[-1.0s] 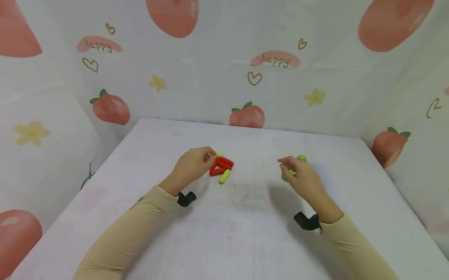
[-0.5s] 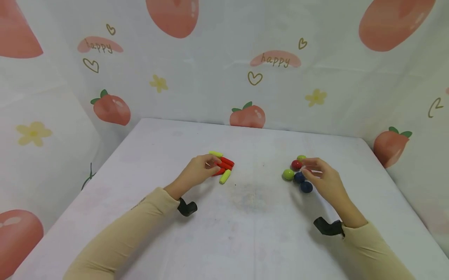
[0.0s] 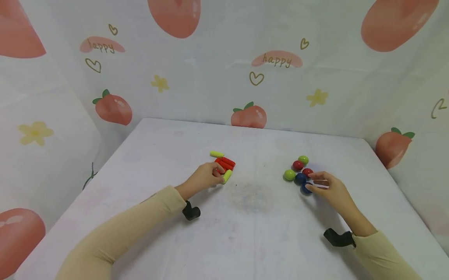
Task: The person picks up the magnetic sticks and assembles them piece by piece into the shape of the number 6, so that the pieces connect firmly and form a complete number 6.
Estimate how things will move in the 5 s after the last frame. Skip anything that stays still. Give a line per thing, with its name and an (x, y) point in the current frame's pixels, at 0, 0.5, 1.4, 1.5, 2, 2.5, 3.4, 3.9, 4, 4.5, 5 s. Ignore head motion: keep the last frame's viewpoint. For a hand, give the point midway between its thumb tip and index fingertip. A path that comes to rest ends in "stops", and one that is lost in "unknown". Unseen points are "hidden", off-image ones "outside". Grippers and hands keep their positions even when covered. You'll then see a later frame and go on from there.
yellow-green magnetic stick: (227, 177) (227, 176) (228, 176) (227, 175) (227, 176) (235, 170) (245, 183) stops
left hand: (222, 179) (223, 180) (224, 179) (224, 179) (224, 179) (232, 173) (242, 185) stops
right hand: (307, 182) (305, 188) (305, 189) (305, 189) (305, 189) (305, 189) (305, 188) (305, 189) (305, 189) (305, 189) (297, 184)

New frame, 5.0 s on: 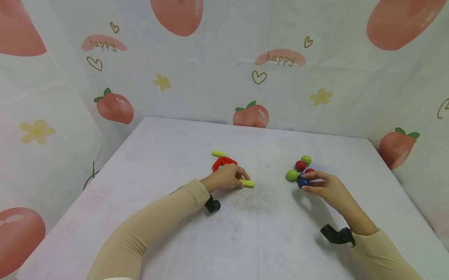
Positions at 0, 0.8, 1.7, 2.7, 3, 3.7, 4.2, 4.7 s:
dark blue magnetic ball: (304, 183) (280, 176) (266, 181) (265, 183) (263, 184) stops
right hand: (300, 184) (277, 175) (262, 181) (261, 183) (260, 183) stops

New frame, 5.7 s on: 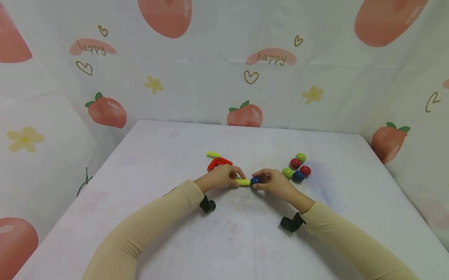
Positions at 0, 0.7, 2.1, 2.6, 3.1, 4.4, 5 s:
dark blue magnetic ball: (298, 177) (298, 177) (298, 177) (296, 181) (297, 184) (271, 179) (251, 193)
right hand: (251, 183) (259, 179) (295, 170) (295, 179) (294, 185) (266, 179) (247, 194)

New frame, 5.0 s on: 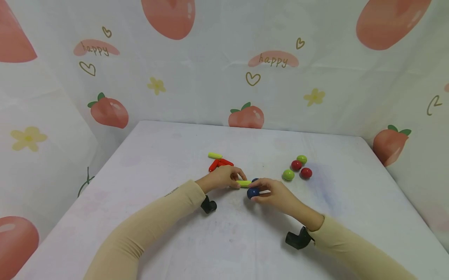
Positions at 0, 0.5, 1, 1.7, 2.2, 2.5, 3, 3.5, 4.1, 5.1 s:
dark blue magnetic ball: (253, 194) (247, 200) stops
right hand: (249, 195) (243, 203) (243, 204) (242, 204) (242, 204) (242, 204) (244, 196) (251, 179) (252, 184) (252, 185)

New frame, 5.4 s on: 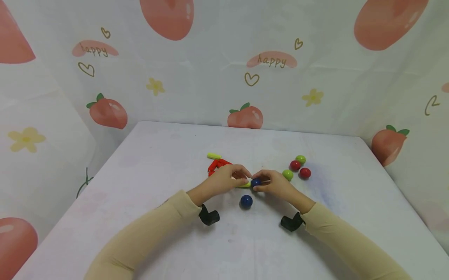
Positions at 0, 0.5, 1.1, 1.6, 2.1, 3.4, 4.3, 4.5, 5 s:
dark blue magnetic ball: (246, 202) (246, 202) (247, 202) (246, 200) (233, 183) stops
left hand: (247, 182) (249, 200) (250, 204) (249, 202) (235, 183) (230, 182) stops

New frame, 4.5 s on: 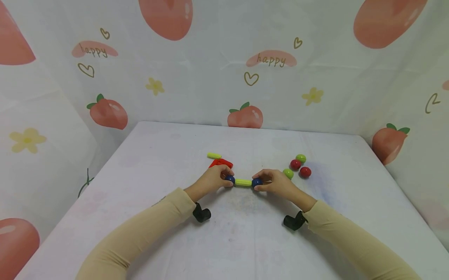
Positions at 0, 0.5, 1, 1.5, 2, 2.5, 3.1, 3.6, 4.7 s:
yellow-green magnetic stick: (214, 156) (214, 156) (214, 156) (214, 156) (214, 156) (214, 156) (214, 155) (213, 151) (216, 173)
left hand: (231, 181) (231, 182) (231, 182) (222, 162) (209, 150) (212, 154) (212, 157) (210, 153) (213, 176)

